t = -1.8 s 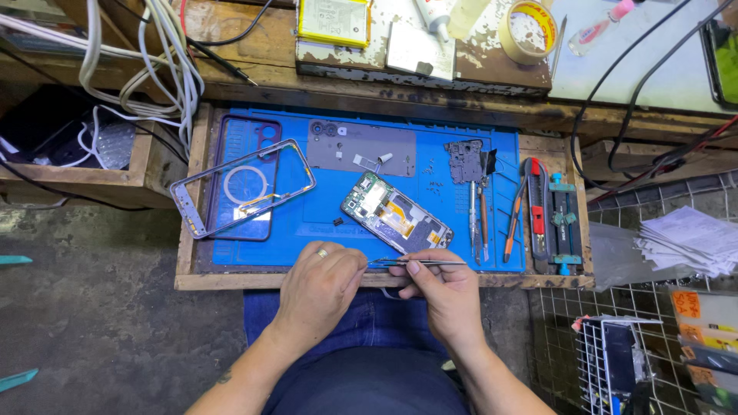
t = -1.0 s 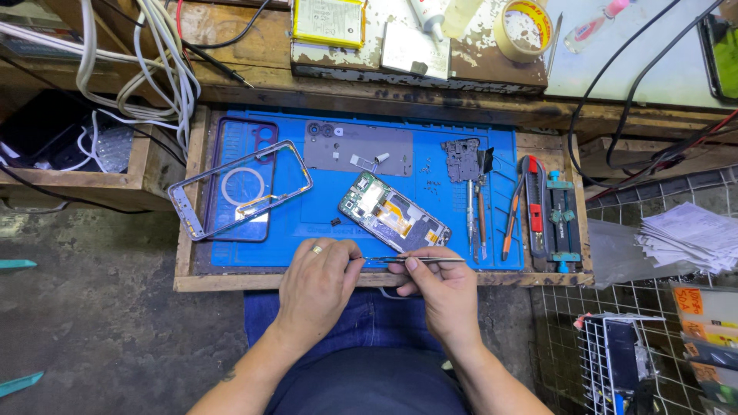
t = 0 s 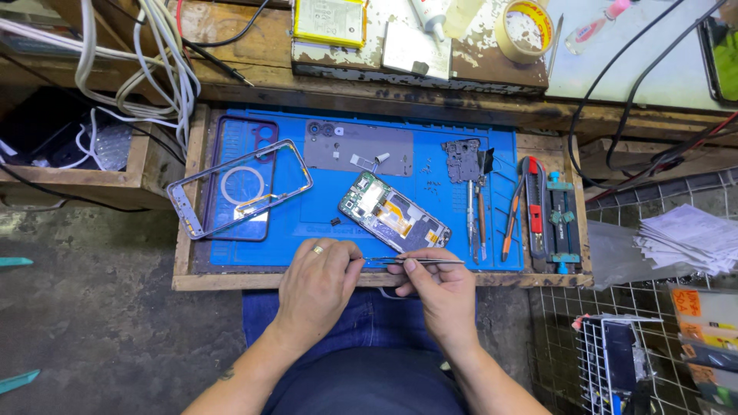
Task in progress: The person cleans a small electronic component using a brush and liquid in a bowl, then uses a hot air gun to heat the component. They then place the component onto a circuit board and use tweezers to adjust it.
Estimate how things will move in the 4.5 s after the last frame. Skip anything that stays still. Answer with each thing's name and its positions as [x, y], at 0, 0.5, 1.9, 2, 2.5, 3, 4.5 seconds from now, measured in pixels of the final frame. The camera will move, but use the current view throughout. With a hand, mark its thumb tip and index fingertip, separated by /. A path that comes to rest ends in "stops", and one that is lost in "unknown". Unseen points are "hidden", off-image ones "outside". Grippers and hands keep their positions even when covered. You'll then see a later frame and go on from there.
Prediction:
metal tweezers: [417, 261] [416, 264] [465, 246] [463, 257] stops
needle-tip squeeze bottle: [462, 16] [462, 16] [462, 16] [462, 16] [462, 16] [462, 16] [493, 25]
left hand: [361, 264]/[352, 257] [363, 264]/[356, 257] [350, 277]/[345, 260] [353, 281]/[343, 264] [355, 287]/[341, 263] [357, 293]/[350, 240] [358, 289]/[350, 236]
right hand: [410, 261]/[406, 255] [408, 265]/[403, 257] [467, 252]/[483, 230] [477, 238]/[489, 220] [486, 80]/[498, 67] [460, 19]/[479, 7] [482, 44]/[514, 4]

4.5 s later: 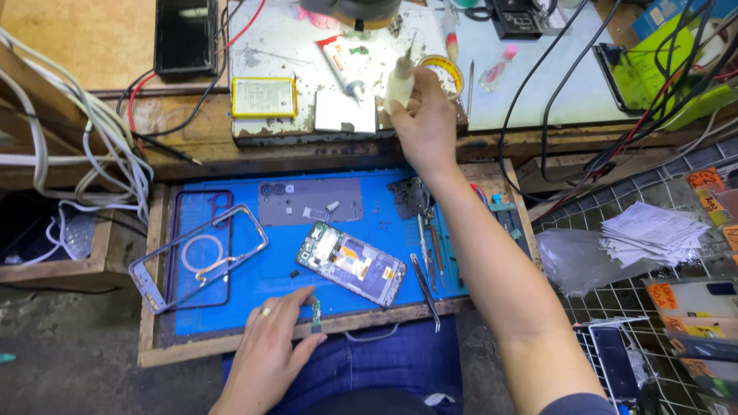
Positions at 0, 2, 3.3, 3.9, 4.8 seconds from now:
left hand: [321, 336]/[306, 287] [302, 328]/[294, 307] [322, 338]/[309, 285] [325, 332]/[312, 281] [325, 332]/[312, 280]
right hand: [394, 100]/[412, 66] outside outside outside outside

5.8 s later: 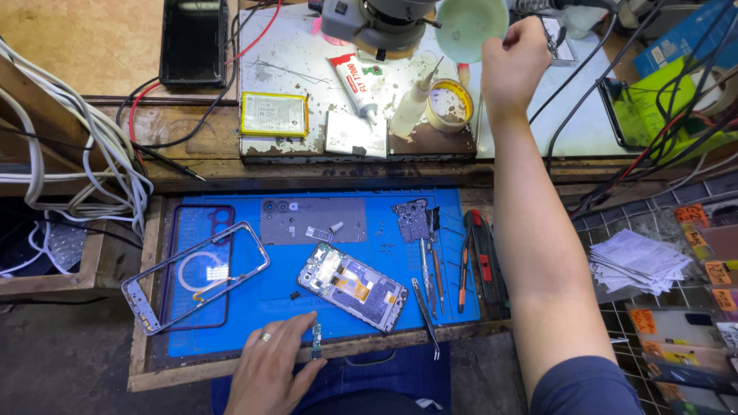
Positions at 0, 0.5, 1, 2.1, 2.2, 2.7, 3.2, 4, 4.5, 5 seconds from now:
small green circuit board: [316, 339] [317, 349] hidden [317, 345] [317, 345] [320, 353] [292, 366] [233, 362] [277, 347] [301, 327]
pale green bowl: [472, 25] [446, 217] [342, 304] [271, 367] [237, 359] [262, 343] [288, 341] [226, 349] [274, 333] [299, 320]
opened phone with exposed internals: [352, 287] [352, 287] [352, 287] [352, 287] [352, 287] [352, 287] [352, 287] [362, 285] [362, 289] [363, 301]
left hand: [319, 365]/[311, 310] [323, 379]/[313, 328] [314, 358]/[301, 319] [236, 366]/[243, 347] [205, 359]/[210, 355] [243, 336]/[237, 319] [265, 328]/[257, 314] [187, 342]/[183, 329] [244, 322]/[239, 306] [272, 314]/[258, 304]
right hand: [498, 40]/[506, 42] [476, 207]/[480, 205] [374, 289]/[375, 288] [350, 351]/[355, 309] [374, 330]/[369, 318] [339, 347]/[330, 343] [316, 361]/[304, 350] [342, 312]/[340, 296] [353, 285]/[351, 278] [384, 269]/[383, 264]

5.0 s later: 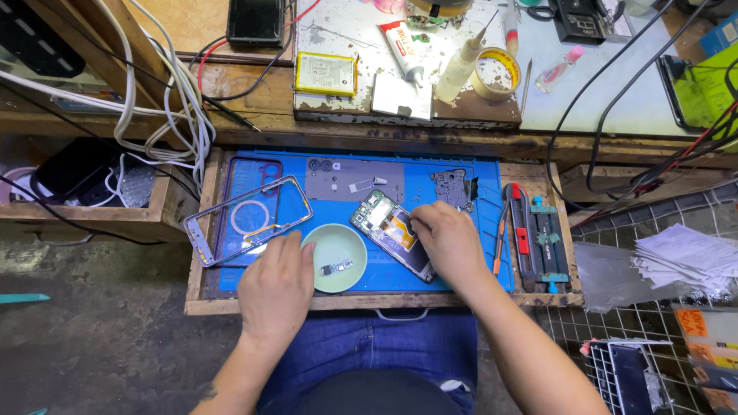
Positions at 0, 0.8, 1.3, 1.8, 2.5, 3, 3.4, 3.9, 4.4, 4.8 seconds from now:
needle-tip squeeze bottle: [457, 73] [457, 73] [439, 124] [385, 239] [391, 233] [474, 140] [463, 73] stops
left hand: [311, 248]/[299, 238] [302, 271]/[293, 258] [325, 293]/[299, 249] [318, 289]/[302, 256] [318, 277]/[315, 266] [326, 275]/[323, 268] [324, 270]/[323, 272] [320, 269]/[318, 258] [321, 271]/[320, 263] [323, 271]/[320, 264]
right hand: [415, 222]/[414, 219] [462, 100]/[490, 76] [441, 143]/[448, 105] [401, 249]/[385, 222] [416, 242]/[397, 215] [458, 159]/[477, 125] [447, 88]/[463, 64] [360, 249]/[356, 235] [347, 265]/[347, 257] [345, 263]/[344, 256]

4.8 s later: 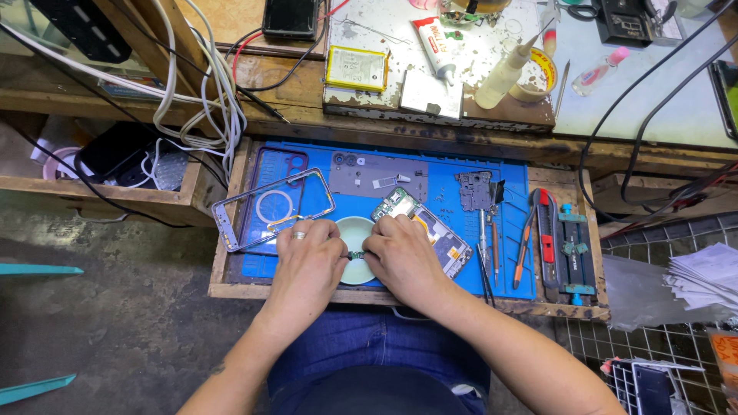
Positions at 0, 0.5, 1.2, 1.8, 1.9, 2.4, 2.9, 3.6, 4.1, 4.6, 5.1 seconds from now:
needle-tip squeeze bottle: [502, 77] [502, 77] [502, 77] [502, 77] [502, 77] [502, 77] [502, 77] [502, 77] [494, 112] [405, 231] [395, 238]
left hand: [346, 263]/[343, 255] [345, 255]/[344, 252] [342, 258]/[340, 257] [322, 262]/[317, 255] [319, 266]/[313, 259] [322, 244]/[315, 239] [362, 104]/[356, 105] [350, 112]/[344, 101] [349, 274]/[334, 233] [326, 262]/[325, 243] [342, 264]/[339, 248]
right hand: [367, 257]/[367, 249] [368, 257]/[368, 251] [366, 260]/[373, 260] [366, 258]/[367, 258] [366, 258]/[368, 254] [499, 176]/[499, 172] [508, 200]/[508, 197] [508, 102]/[546, 70] [478, 126]/[502, 97] [422, 242]/[407, 217] [409, 247]/[393, 222]

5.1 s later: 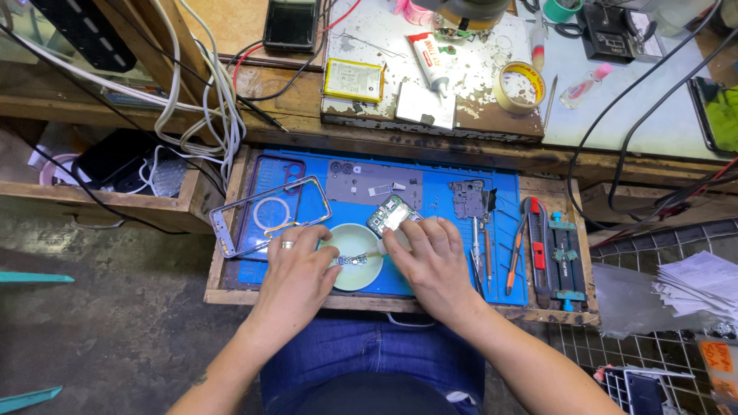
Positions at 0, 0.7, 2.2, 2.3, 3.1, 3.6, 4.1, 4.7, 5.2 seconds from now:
needle-tip squeeze bottle: [390, 246] [405, 237] [396, 236] [396, 235] [533, 111] [486, 74] [481, 80] stops
orange and black brush: [514, 252] [514, 252] [514, 252] [514, 252] [514, 252] [514, 252] [517, 246] [385, 274] [378, 272]
left hand: [338, 272]/[335, 255] [340, 261]/[335, 266] [338, 264]/[333, 251] [338, 265]/[333, 252] [328, 260]/[323, 242] [324, 261]/[322, 247] [326, 259]/[325, 246] [346, 310]/[333, 260] [346, 306]/[336, 257]
right hand: [403, 254]/[388, 229] [419, 250]/[406, 224] [407, 244]/[399, 220] [407, 245]/[400, 220] [513, 118]/[529, 93] [480, 83]/[509, 47] [518, 257]/[528, 240] [413, 316]/[403, 281] [401, 305]/[391, 272]

